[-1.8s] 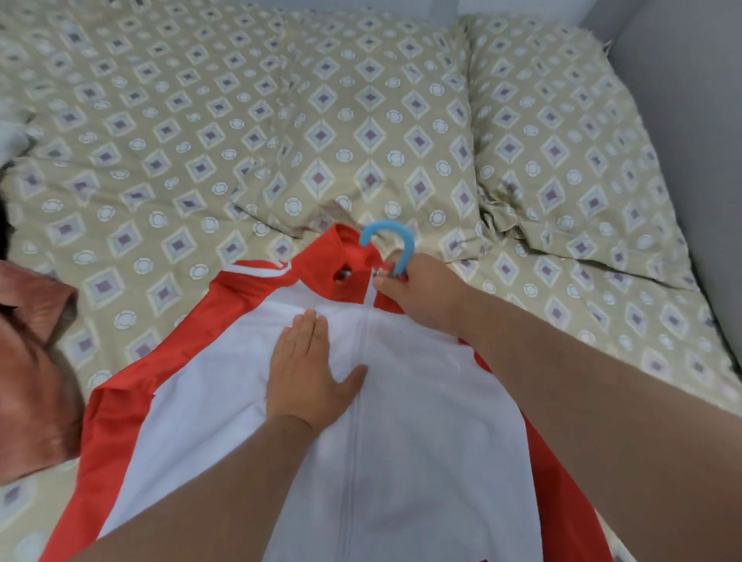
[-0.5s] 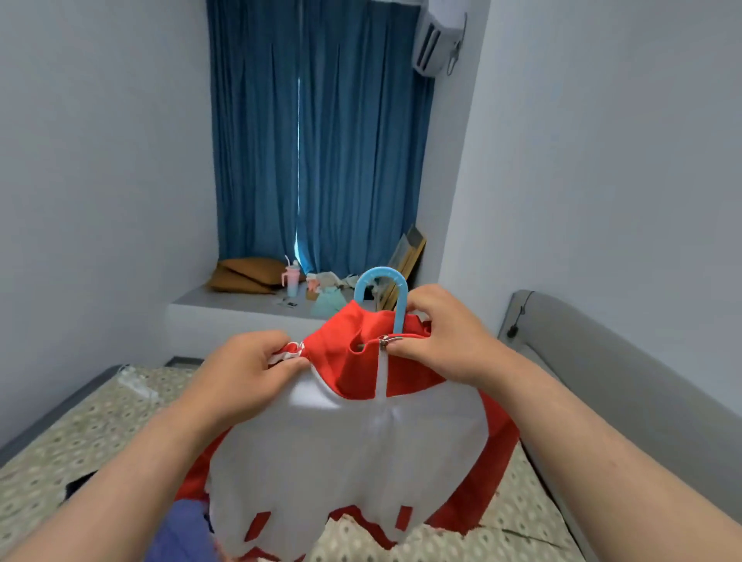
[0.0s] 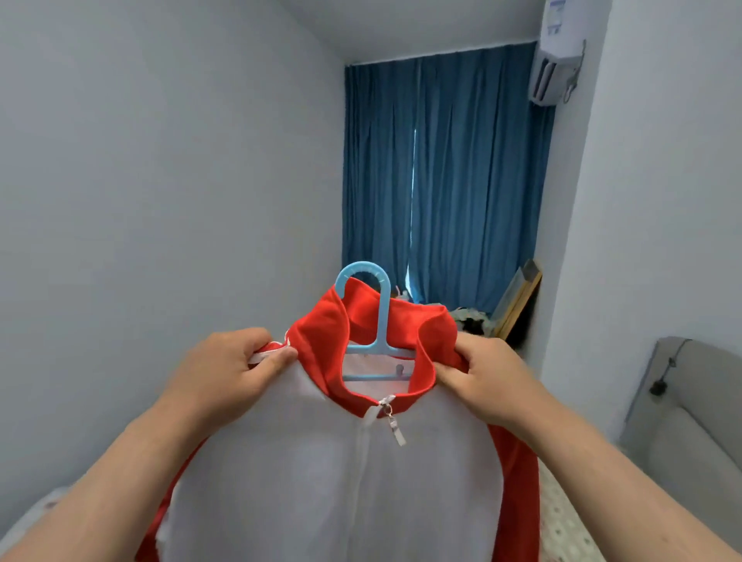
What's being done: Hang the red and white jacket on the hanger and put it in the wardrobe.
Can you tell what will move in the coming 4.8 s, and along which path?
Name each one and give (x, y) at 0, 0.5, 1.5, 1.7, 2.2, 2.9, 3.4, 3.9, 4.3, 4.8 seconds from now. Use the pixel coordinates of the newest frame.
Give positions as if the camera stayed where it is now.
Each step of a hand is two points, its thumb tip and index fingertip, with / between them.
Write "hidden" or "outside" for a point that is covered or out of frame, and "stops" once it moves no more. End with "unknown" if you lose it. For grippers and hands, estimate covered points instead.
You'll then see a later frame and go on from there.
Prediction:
red and white jacket: (354, 463) outside hidden hidden hidden hidden hidden hidden hidden hidden
light blue plastic hanger: (379, 340) outside hidden hidden hidden hidden hidden hidden hidden hidden
left hand: (293, 352)/(250, 369) outside unknown
right hand: (421, 362)/(430, 362) (67, 521)/(118, 506) unknown

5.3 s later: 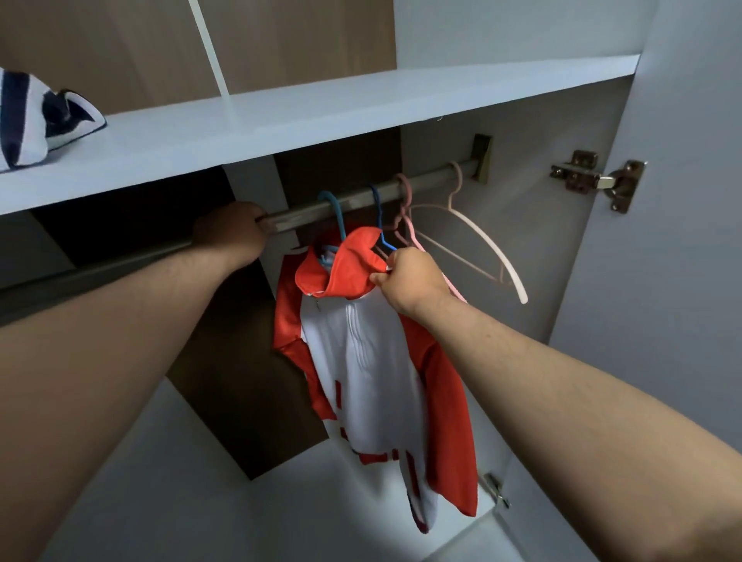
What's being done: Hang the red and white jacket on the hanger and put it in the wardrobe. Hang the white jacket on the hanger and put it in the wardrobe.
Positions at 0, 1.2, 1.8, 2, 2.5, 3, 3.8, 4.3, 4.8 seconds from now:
red and white jacket: (377, 365) (380, 314) stops
left hand: (262, 222)/(267, 225) (463, 377)/(472, 317) unknown
right hand: (372, 277)/(392, 283) (613, 398)/(598, 345) unknown

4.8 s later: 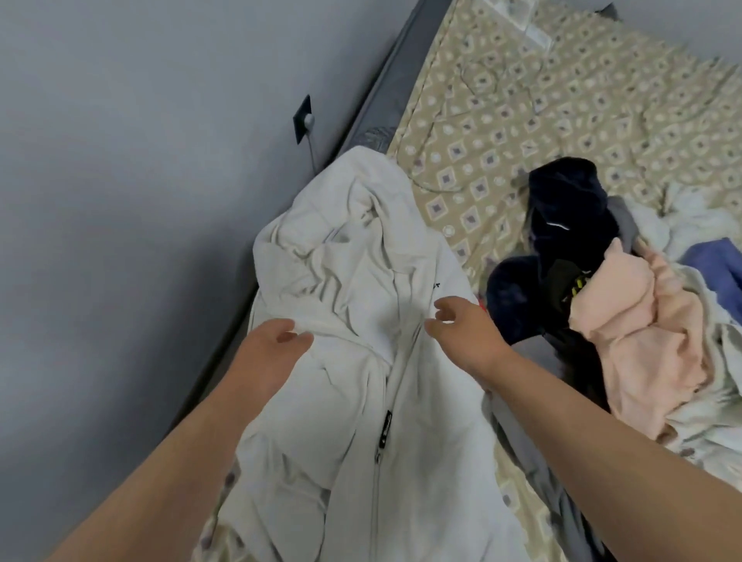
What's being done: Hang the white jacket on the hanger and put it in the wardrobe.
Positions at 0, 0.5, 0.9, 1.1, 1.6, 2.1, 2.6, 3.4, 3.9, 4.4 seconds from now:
white zip jacket: (365, 377) (371, 347) (371, 353) (386, 350) outside hidden hidden hidden hidden hidden
left hand: (308, 332)/(293, 322) (285, 301)/(264, 315) (306, 280)/(308, 271) (318, 261)/(325, 250) outside unknown
right hand: (428, 318)/(436, 299) (415, 270)/(421, 273) (425, 275)/(416, 261) (454, 278)/(429, 241) unknown

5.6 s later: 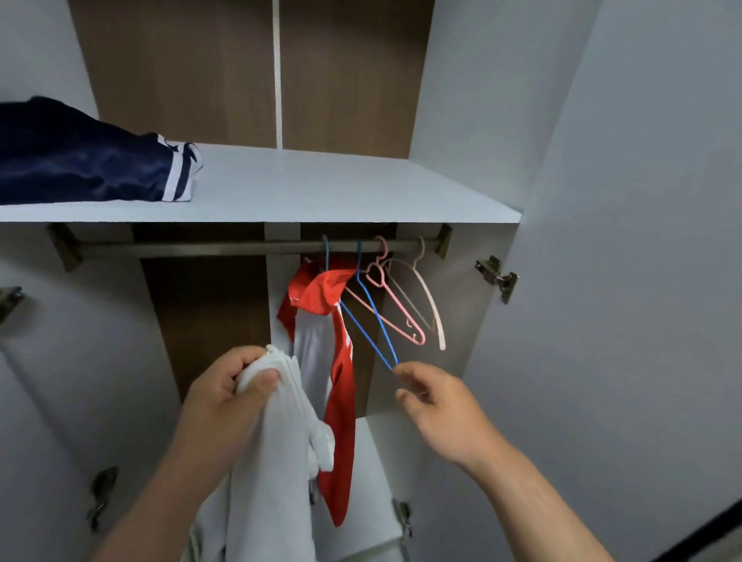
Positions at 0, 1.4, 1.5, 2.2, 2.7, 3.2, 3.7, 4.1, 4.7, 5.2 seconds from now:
white zip jacket: (272, 469) (301, 395) (302, 395) (318, 397) (328, 438) outside outside outside outside outside
dark blue wire hanger: (369, 311) (369, 302) (369, 300) (392, 304) (396, 367) (341, 422) (455, 526) (484, 499) (601, 451) (531, 493)
left hand: (271, 370)/(274, 360) (297, 326)/(302, 319) (296, 324)/(302, 317) (303, 328)/(308, 325) (320, 348)/(332, 340) (313, 485)/(330, 468) outside outside (277, 441)/(276, 435) (195, 370)/(218, 358)
right hand: (396, 394)/(387, 372) (379, 304)/(380, 316) (380, 302)/(380, 315) (403, 312)/(399, 322) (387, 385)/(396, 408) (342, 487)/(350, 527) outside outside (637, 517)/(622, 546) (667, 535)/(623, 541)

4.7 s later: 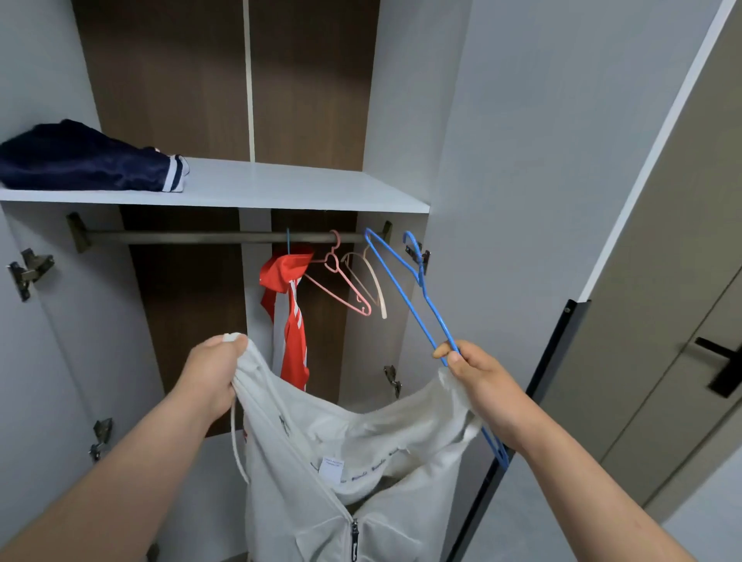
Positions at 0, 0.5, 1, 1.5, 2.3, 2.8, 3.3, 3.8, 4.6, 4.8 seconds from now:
white zip jacket: (348, 475) (334, 445) (335, 438) (326, 427) (309, 416) (310, 427) (339, 412) (342, 419) (327, 432) (331, 440)
dark blue wire hanger: (427, 319) (381, 335) (354, 331) (339, 300) (292, 282) (298, 323) (329, 301) (337, 315) (349, 323) (362, 335)
left hand: (246, 340)/(245, 339) (195, 281)/(208, 277) (296, 298)/(299, 314) (301, 288)/(275, 313) (238, 266)/(208, 304) (249, 292)/(216, 329) (296, 280)/(270, 314) (278, 259)/(272, 287) (293, 314)/(291, 304) (308, 320)/(295, 337)
right hand: (446, 354)/(434, 366) (447, 349)/(426, 354) (412, 342)/(401, 334) (431, 297)/(436, 275) (473, 286)/(472, 289) (440, 274)/(443, 271) (363, 287)/(361, 259) (389, 307)/(393, 315) (406, 316)/(390, 313) (411, 338)/(406, 328)

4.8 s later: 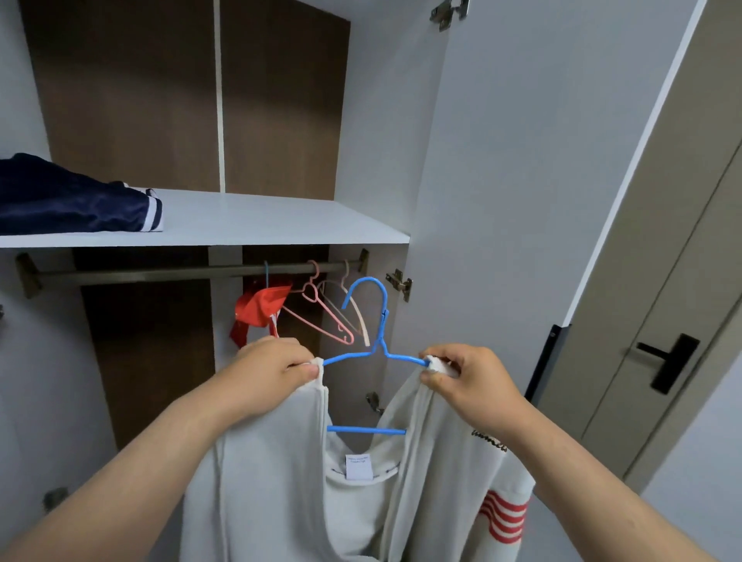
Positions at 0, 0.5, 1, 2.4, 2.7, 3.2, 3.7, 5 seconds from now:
white zip jacket: (354, 487) outside outside hidden hidden hidden hidden hidden
dark blue wire hanger: (373, 373) (518, 426) outside hidden hidden hidden hidden hidden
left hand: (316, 362)/(303, 380) (452, 393)/(436, 406) outside unknown
right hand: (421, 373)/(417, 363) (556, 453)/(595, 464) outside unknown

